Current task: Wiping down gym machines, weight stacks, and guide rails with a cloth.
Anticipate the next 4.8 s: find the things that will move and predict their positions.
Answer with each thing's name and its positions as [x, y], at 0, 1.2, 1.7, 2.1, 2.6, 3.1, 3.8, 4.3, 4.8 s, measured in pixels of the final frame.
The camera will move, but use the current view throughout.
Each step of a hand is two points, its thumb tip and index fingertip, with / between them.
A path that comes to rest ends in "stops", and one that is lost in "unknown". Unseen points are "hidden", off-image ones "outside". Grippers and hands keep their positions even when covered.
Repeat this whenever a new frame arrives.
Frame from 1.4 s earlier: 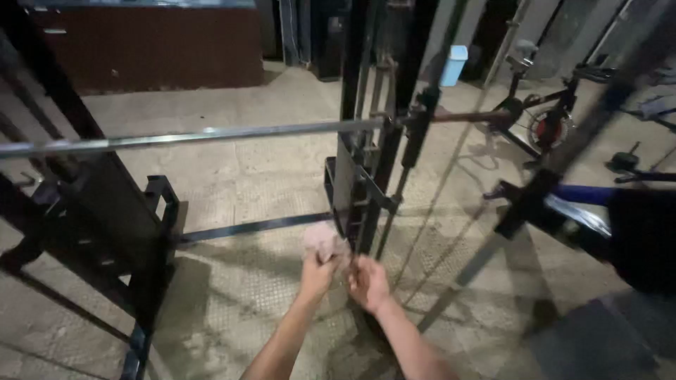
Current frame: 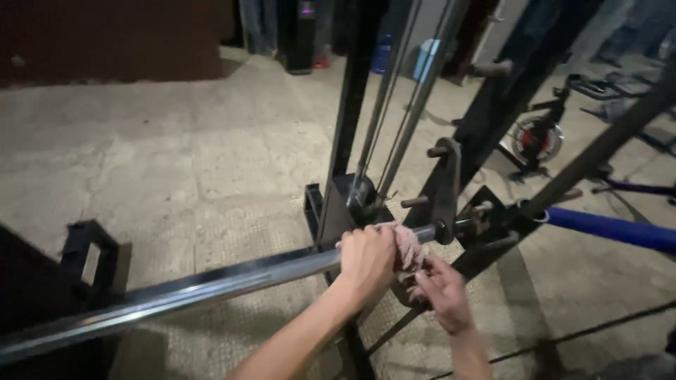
pink cleaning cloth: [405, 247] hidden hidden hidden [392, 252] [328, 253] hidden hidden hidden
left hand: [388, 260]/[382, 237] [128, 298]/[130, 263] [165, 278]/[157, 262] [313, 257]/[310, 248] [429, 256]/[424, 248] [365, 262]/[360, 243] outside outside [8, 356]/outside
right hand: [425, 271]/[418, 258] [141, 292]/[152, 268] [179, 281]/[179, 259] [324, 261]/[322, 237] [434, 262]/[437, 239] [377, 257]/[375, 235] outside outside [34, 345]/[35, 320]

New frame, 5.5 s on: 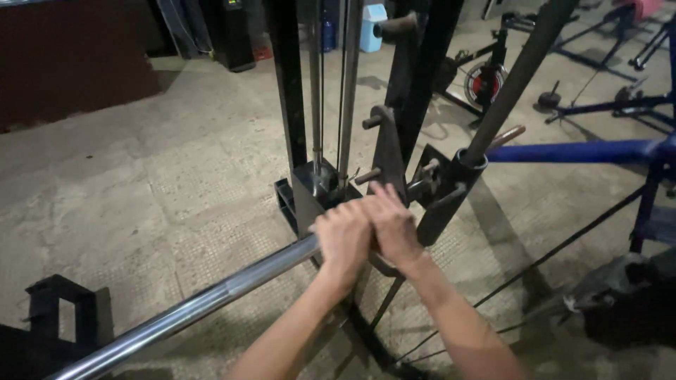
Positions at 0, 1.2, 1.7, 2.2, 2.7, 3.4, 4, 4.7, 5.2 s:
left hand: [354, 219]/[350, 214] outside unknown
right hand: [368, 215]/[361, 199] outside unknown

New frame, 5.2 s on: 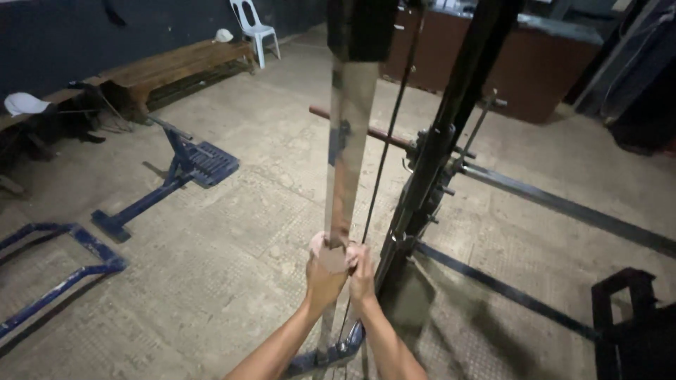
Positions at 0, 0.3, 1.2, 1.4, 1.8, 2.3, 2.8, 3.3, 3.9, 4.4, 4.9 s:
pink cleaning cloth: [334, 252] [346, 230] [331, 261] [334, 266] [339, 270] [336, 283] [351, 286] [348, 262] [332, 251] [346, 277] [370, 306]
left hand: [352, 260]/[346, 242] [364, 238]/[356, 219] [347, 283]/[325, 259] [353, 297]/[340, 258] [333, 297]/[316, 256] [338, 288]/[324, 271] [344, 289]/[335, 273] [336, 271]/[345, 259] [310, 257]/[324, 241] [329, 289]/[350, 275] [359, 314]/[371, 314]
right hand: [362, 249]/[345, 242] [378, 255]/[351, 244] [356, 307]/[374, 280] [355, 296]/[356, 275] [354, 275]/[346, 266] [345, 285]/[362, 267] [353, 293]/[367, 271] [350, 265]/[363, 260] [341, 259]/[335, 257] [347, 291]/[349, 287] [369, 318]/[381, 322]

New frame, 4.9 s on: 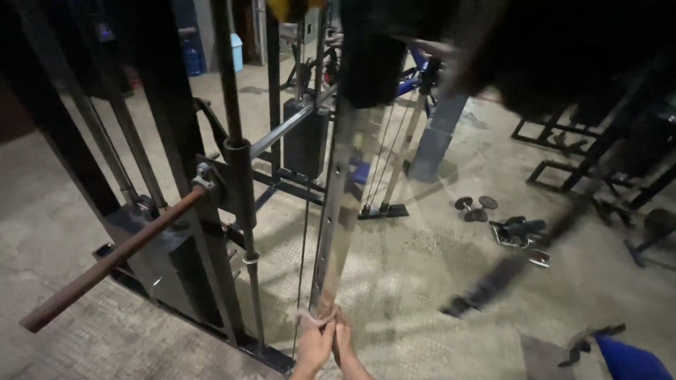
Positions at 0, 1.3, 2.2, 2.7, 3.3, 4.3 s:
pink cleaning cloth: [318, 316] [312, 334] [309, 359] [306, 375] outside [301, 379]
left hand: [333, 323]/[326, 314] [308, 338]/[307, 320] [306, 368]/[295, 347] outside/[297, 365] outside/[294, 371] outside/[296, 379]
right hand: [326, 319]/[327, 309] [331, 333]/[316, 336] [312, 370]/[315, 362] [317, 374]/[309, 374] outside outside

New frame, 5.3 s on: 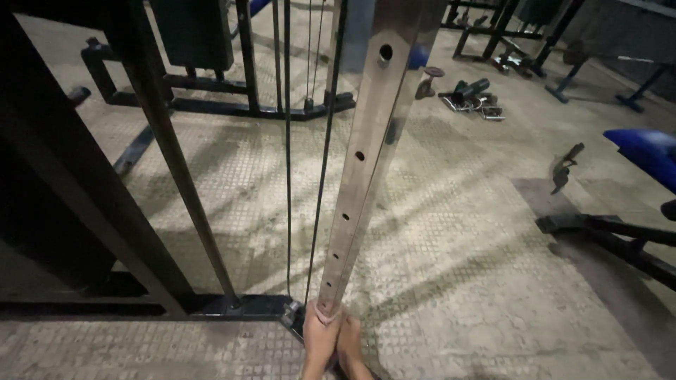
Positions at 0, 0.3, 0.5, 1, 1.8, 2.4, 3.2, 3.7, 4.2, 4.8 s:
pink cleaning cloth: [327, 313] [331, 306] [332, 304] [343, 278] [375, 243] [336, 266] [377, 291] [374, 274] [215, 294] [136, 180]
left hand: [343, 311]/[328, 304] [346, 301]/[329, 296] [344, 301]/[323, 289] [360, 282]/[344, 269] [378, 249]/[339, 215] [334, 276]/[317, 259] [379, 301]/[354, 255] [358, 264]/[368, 251] [196, 297]/[218, 296] [140, 201]/[47, 159]
right hand: [339, 315]/[330, 316] [344, 302]/[338, 313] [347, 301]/[334, 303] [363, 286]/[349, 288] [390, 257]/[371, 243] [351, 315]/[342, 286] [387, 328]/[374, 309] [410, 333]/[401, 292] [267, 356]/[260, 316] [165, 231]/[170, 213]

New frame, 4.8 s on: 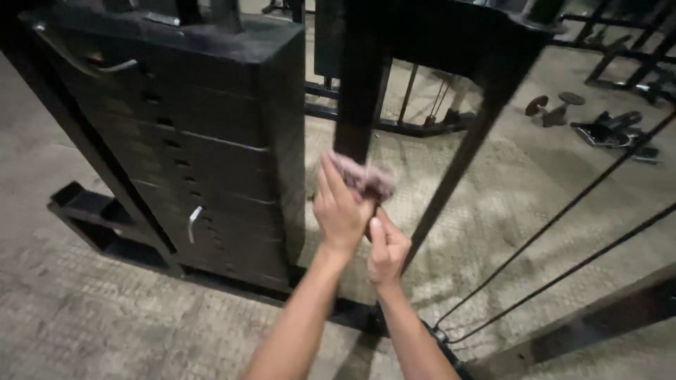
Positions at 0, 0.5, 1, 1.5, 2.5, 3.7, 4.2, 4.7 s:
pink cleaning cloth: [363, 177] [359, 116] [343, 199] [351, 178] [339, 219] [342, 190] [362, 169] [355, 161]
left hand: [365, 195]/[324, 157] [356, 135]/[316, 88] [352, 204]/[321, 183] [353, 180]/[310, 158] [342, 223]/[309, 198] [339, 191]/[307, 166] [353, 166]/[319, 133] [362, 172]/[305, 132]
right hand: [376, 221]/[373, 205] [372, 157]/[358, 177] [353, 210]/[345, 224] [351, 177]/[340, 193] [346, 219]/[330, 212] [348, 195]/[336, 185] [367, 185]/[347, 174] [367, 176]/[344, 172]

